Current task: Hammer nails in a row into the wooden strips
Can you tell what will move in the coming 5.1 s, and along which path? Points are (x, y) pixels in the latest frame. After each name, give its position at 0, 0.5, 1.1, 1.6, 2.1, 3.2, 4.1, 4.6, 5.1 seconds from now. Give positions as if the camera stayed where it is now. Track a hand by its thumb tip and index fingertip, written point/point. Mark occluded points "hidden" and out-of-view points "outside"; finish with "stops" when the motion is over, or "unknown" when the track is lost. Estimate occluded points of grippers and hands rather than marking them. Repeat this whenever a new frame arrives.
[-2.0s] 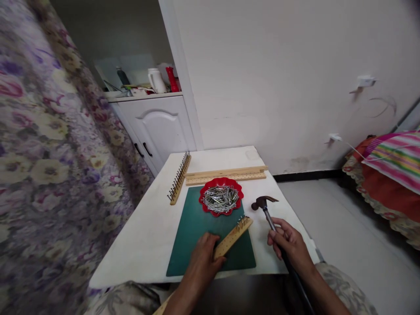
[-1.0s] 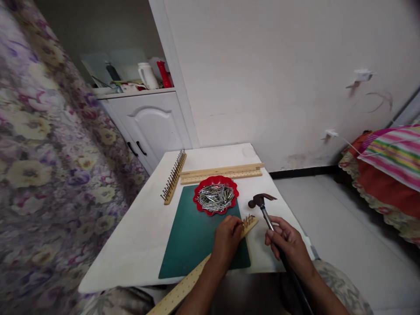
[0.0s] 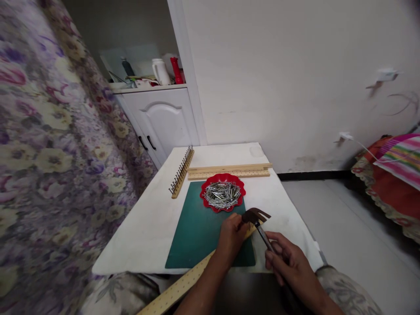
claw hammer with black handle: (270, 248) (272, 246) (286, 236) (282, 235) (282, 234) (282, 238) (270, 252) stops
long wooden strip with nails at one end: (197, 272) (195, 274) (195, 272) (202, 269) (202, 269) (193, 275) (189, 281) stops
left hand: (246, 225)/(243, 233) (245, 226)/(246, 232) (239, 226)/(243, 225) (221, 203)/(222, 205) (222, 201)/(225, 203) (242, 223)/(242, 225) (243, 228)/(244, 231) stops
right hand: (267, 250)/(261, 236) (269, 247)/(263, 234) (281, 232)/(277, 221) (278, 230)/(274, 220) (277, 230)/(273, 221) (276, 231)/(272, 221) (263, 253)/(256, 238) (262, 257)/(255, 241) (262, 257)/(255, 240)

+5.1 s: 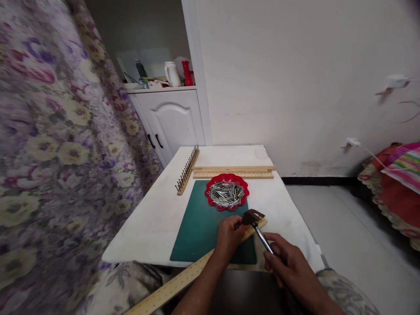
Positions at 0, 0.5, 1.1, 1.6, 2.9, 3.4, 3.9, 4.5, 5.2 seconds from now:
claw hammer with black handle: (270, 250) (292, 228) (289, 227) (284, 223) stops
long wooden strip with nails at one end: (192, 272) (194, 270) (197, 266) (192, 262) (198, 257) stops
steel nail: hidden hidden hidden hidden hidden hidden hidden (231, 227) (244, 216)
left hand: (246, 225)/(248, 229) (245, 226)/(247, 227) (235, 244)/(234, 231) (229, 243)/(229, 236) (224, 198)/(225, 201) (222, 202)/(225, 204) (228, 232)/(230, 238) (231, 229)/(233, 233) (243, 219)/(245, 221)
right hand: (264, 252)/(258, 236) (283, 216)/(280, 210) (281, 215)/(280, 210) (277, 212)/(276, 208) stops

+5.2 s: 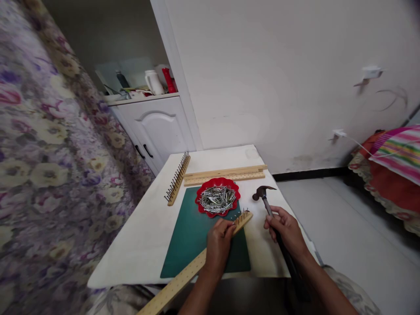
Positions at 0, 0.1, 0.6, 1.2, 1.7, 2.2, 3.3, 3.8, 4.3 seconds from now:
claw hammer with black handle: (274, 225) (274, 225) (278, 231) (261, 251) (258, 250) (265, 242) (262, 243) (273, 222) (264, 216)
long wooden strip with nails at one end: (190, 270) (190, 270) (190, 271) (184, 278) (178, 283) (174, 285) (170, 288) (172, 285) (172, 279)
left hand: (233, 226)/(236, 229) (233, 226)/(237, 228) (234, 225)/(236, 229) (233, 227)/(233, 236) (233, 228)/(233, 236) (234, 228)/(237, 230) (234, 228)/(236, 234) (229, 230)/(233, 235) (211, 207)/(215, 208)
right hand: (267, 216)/(266, 211) (267, 216)/(266, 211) (270, 225)/(266, 216) (255, 252)/(247, 238) (253, 252)/(245, 238) (257, 243)/(248, 229) (255, 242)/(249, 232) (262, 210)/(262, 206) (257, 209)/(257, 206)

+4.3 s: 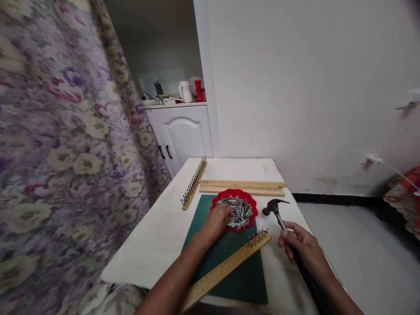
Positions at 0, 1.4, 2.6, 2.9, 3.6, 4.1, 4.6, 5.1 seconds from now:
claw hammer with black handle: (289, 241) (289, 242) (289, 252) (291, 256) (296, 256) (290, 269) (284, 277) (285, 277)
long wooden strip with nails at one end: (199, 290) (199, 290) (199, 290) (199, 290) (186, 303) stops
steel nail: hidden hidden (273, 237) (248, 231) (249, 240) (248, 241) hidden hidden
left hand: (228, 218)/(232, 220) (235, 220)/(239, 222) (274, 240)/(269, 237) (248, 232)/(245, 230) (248, 241)/(248, 243) stops
right hand: (282, 230)/(279, 226) (281, 231)/(279, 226) (277, 240)/(278, 224) (280, 238)/(281, 223) (285, 239)/(284, 225) (280, 254)/(271, 242) (272, 266)/(262, 251) (274, 265)/(263, 248)

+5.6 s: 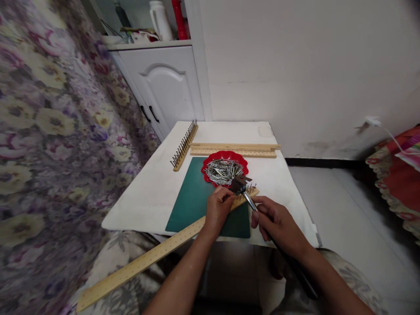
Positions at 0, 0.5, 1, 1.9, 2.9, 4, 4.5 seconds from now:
claw hammer with black handle: (263, 220) (264, 221) (262, 220) (261, 222) (274, 205) stops
steel nail: hidden hidden hidden hidden hidden (225, 190) (235, 199)
left hand: (234, 196)/(234, 199) (233, 196)/(233, 201) (234, 197)/(234, 201) (234, 197)/(234, 201) (222, 178)/(224, 178) (225, 190)/(227, 192) (234, 201)/(235, 203)
right hand: (254, 213)/(246, 201) (254, 214)/(246, 203) (254, 213)/(246, 201) (254, 214)/(246, 204) (270, 190)/(265, 185) (268, 193)/(262, 188) (268, 194)/(263, 189)

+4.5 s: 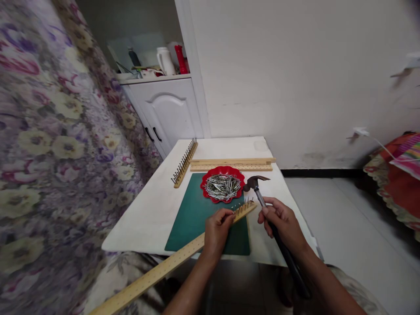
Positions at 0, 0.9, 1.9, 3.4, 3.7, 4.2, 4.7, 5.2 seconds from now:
claw hammer with black handle: (270, 220) (270, 230) (261, 239) (273, 217) (272, 213) stops
long wooden strip with nails at one end: (177, 259) (174, 260) (173, 262) (178, 251) (175, 251) (188, 243) stops
left hand: (233, 215)/(234, 218) (233, 215)/(235, 218) (232, 216)/(232, 223) (212, 235)/(213, 228) (212, 232)/(212, 223) (224, 194)/(228, 197) (226, 197)/(226, 200) (224, 184)/(226, 181)
right hand: (263, 207)/(259, 202) (263, 223)/(255, 215) (255, 237)/(245, 227) (266, 202)/(262, 198) stops

